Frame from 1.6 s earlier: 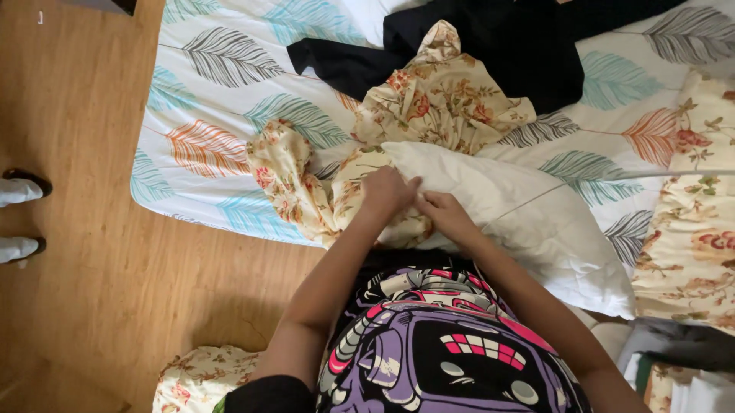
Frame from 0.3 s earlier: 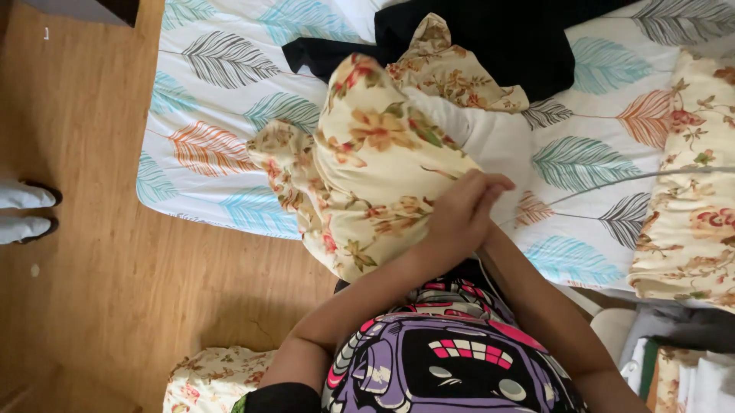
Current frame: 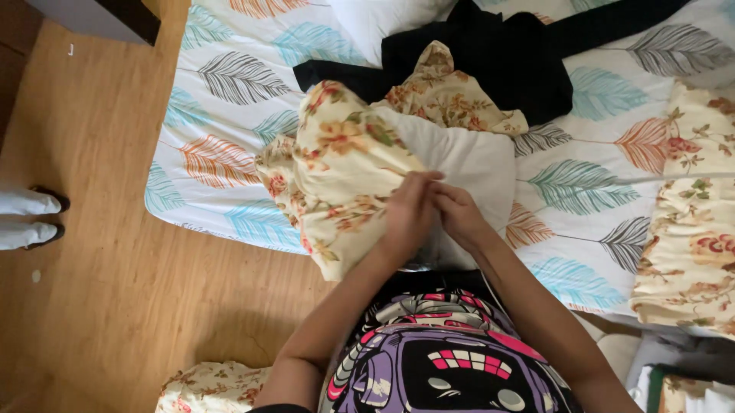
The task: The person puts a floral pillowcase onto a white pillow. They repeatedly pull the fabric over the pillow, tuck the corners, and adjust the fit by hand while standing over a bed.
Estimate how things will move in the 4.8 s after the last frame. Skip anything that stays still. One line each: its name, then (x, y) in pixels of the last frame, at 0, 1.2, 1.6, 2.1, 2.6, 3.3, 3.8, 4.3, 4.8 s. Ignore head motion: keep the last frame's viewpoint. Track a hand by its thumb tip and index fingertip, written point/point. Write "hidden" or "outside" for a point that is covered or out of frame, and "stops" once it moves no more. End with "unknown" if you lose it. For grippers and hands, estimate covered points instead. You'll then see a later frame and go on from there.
white quilted pillow: (459, 172) (404, 192) (391, 175) (382, 159) (374, 140) (361, 157) (389, 159) (394, 161) (386, 150)
cream floral pillowcase: (345, 178) (287, 182) (310, 131) (291, 121) (277, 118) (272, 134) (293, 140) (296, 138) (292, 119)
left hand: (433, 184)/(444, 177) (341, 211)/(306, 206) (348, 165)/(327, 147) (298, 180)/(274, 182) (305, 185)/(310, 184) (332, 181)/(309, 179) (355, 115)/(316, 96) (346, 142)/(340, 122) (347, 130)/(340, 125)
right hand: (433, 197)/(425, 196) (353, 170)/(342, 173) (377, 141)/(371, 141) (362, 144)/(365, 108) (330, 188)/(319, 162) (340, 113)/(334, 105) (359, 95)/(353, 96) (365, 119)/(358, 97) (357, 121)/(366, 118)

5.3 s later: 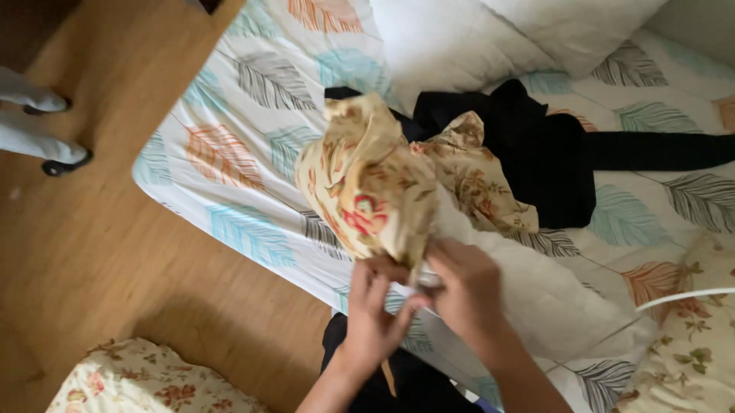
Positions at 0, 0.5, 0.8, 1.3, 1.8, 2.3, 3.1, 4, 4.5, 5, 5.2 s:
white quilted pillow: (511, 281) (508, 345) (515, 386) (510, 383) (522, 384) outside (540, 411) (516, 392) (516, 377) outside (536, 368)
cream floral pillowcase: (367, 184) (364, 226) (364, 250) (369, 246) (362, 276) (474, 330) (417, 271) (393, 275) (394, 280) (395, 299) (393, 243)
left hand: (433, 298)/(408, 273) (385, 318)/(375, 323) (422, 373)/(399, 343) (382, 317)/(380, 312) (427, 359)/(414, 358) (442, 391)/(441, 385) (423, 336)/(420, 324) (341, 272)/(349, 278) (365, 233)/(357, 230) (317, 273)/(324, 284) (391, 291)/(380, 285)
right hand: (410, 282)/(422, 247) (394, 300)/(384, 277) (427, 300)/(409, 296) (413, 337)/(429, 319) (436, 305)/(444, 285) outside (455, 331)/(464, 304) (416, 329)/(427, 308) (430, 363)/(424, 355) (464, 338)/(483, 330) (446, 283)/(465, 271)

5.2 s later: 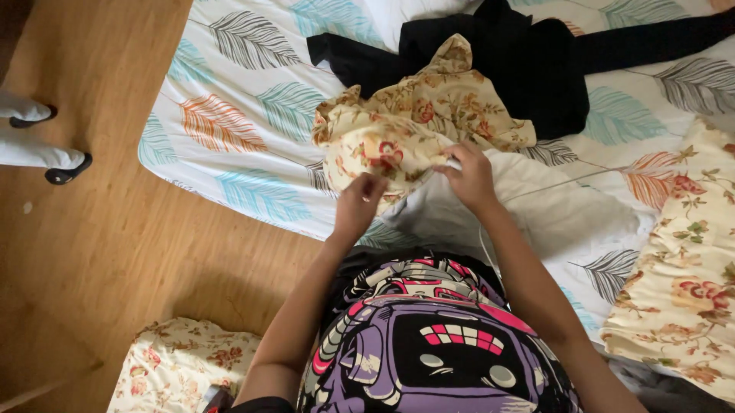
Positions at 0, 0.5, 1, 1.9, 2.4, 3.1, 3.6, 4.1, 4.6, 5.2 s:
white quilted pillow: (517, 206) (533, 195) (536, 203) (491, 199) (497, 189) (482, 216) (513, 214) (503, 211) (555, 188) (482, 228)
cream floral pillowcase: (379, 147) (387, 142) (401, 145) (486, 61) (524, 52) (487, 112) (476, 123) (493, 113) (604, 48) (479, 111)
left hand: (388, 183)/(378, 186) (434, 167)/(425, 160) (468, 175)/(458, 180) (404, 143)/(367, 107) (423, 129)/(406, 118) (439, 178)/(445, 168) (473, 197)/(471, 199) (476, 196)/(462, 169) (587, 113)/(604, 90) (493, 200)/(472, 184)
right hand: (430, 169)/(442, 154) (458, 189)/(465, 155) (464, 168)/(470, 168) (595, 152)/(613, 130) (621, 148)/(612, 135) (580, 176)/(591, 170) (447, 194)/(456, 180) (493, 176)/(503, 169) (699, 124)/(700, 91) (552, 151)/(552, 149)

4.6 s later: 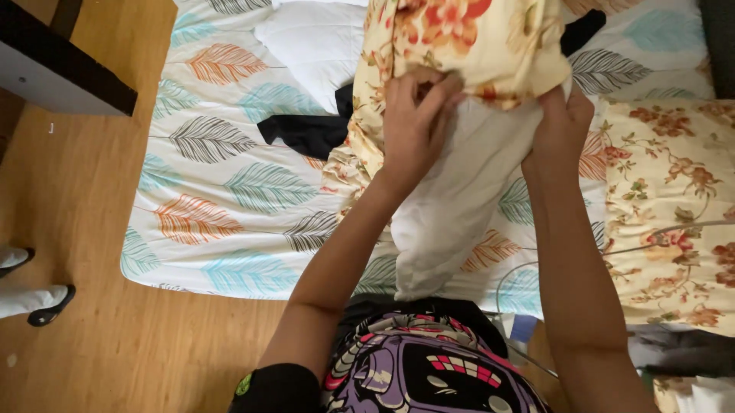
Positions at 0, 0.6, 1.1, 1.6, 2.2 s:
white quilted pillow: (465, 161) (435, 216) (418, 193) (400, 206) (388, 220)
cream floral pillowcase: (454, 52) (399, 123) (348, 130) (339, 144) (335, 161)
left hand: (458, 98)/(459, 78) (432, 189)/(412, 181) (385, 175)/(382, 181) (381, 203)/(379, 206) (368, 222)/(351, 200)
right hand: (544, 83)/(538, 62) (467, 137)/(470, 136) (392, 182)/(396, 181) (382, 160)/(372, 150) (389, 197)/(382, 205)

